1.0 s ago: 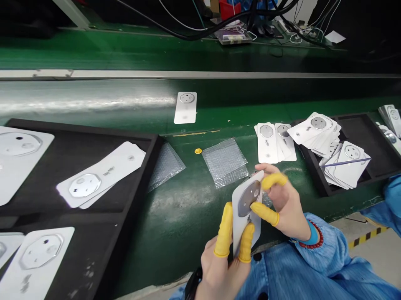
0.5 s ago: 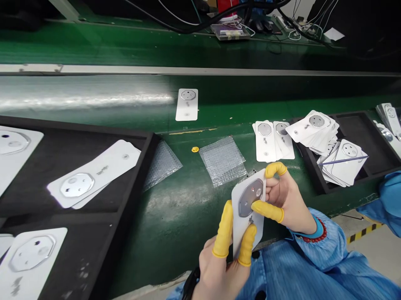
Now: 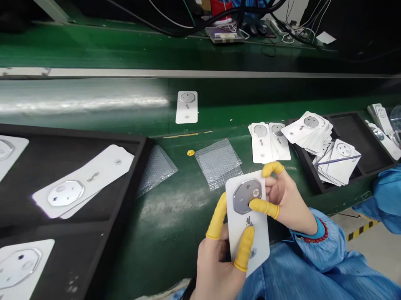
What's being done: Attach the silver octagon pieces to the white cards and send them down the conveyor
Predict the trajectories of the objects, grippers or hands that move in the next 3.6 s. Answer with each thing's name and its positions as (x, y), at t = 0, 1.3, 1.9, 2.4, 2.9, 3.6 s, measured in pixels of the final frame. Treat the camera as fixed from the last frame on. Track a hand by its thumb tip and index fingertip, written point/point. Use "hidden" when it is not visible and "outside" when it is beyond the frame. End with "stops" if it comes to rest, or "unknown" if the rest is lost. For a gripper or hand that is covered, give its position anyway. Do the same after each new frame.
white card with silver octagon: (247, 223) (253, 216) (251, 216) (248, 214) (234, 219) (259, 226)
left hand: (251, 228)/(226, 197) (256, 195)/(255, 198) (248, 192)/(248, 203) (246, 192)/(245, 206) (231, 215)/(207, 189) (259, 235)/(260, 222)
right hand: (251, 207)/(265, 183) (262, 189)/(257, 179) (251, 199)/(243, 201) (249, 201)/(242, 203) (260, 188)/(260, 189) (255, 222)/(266, 202)

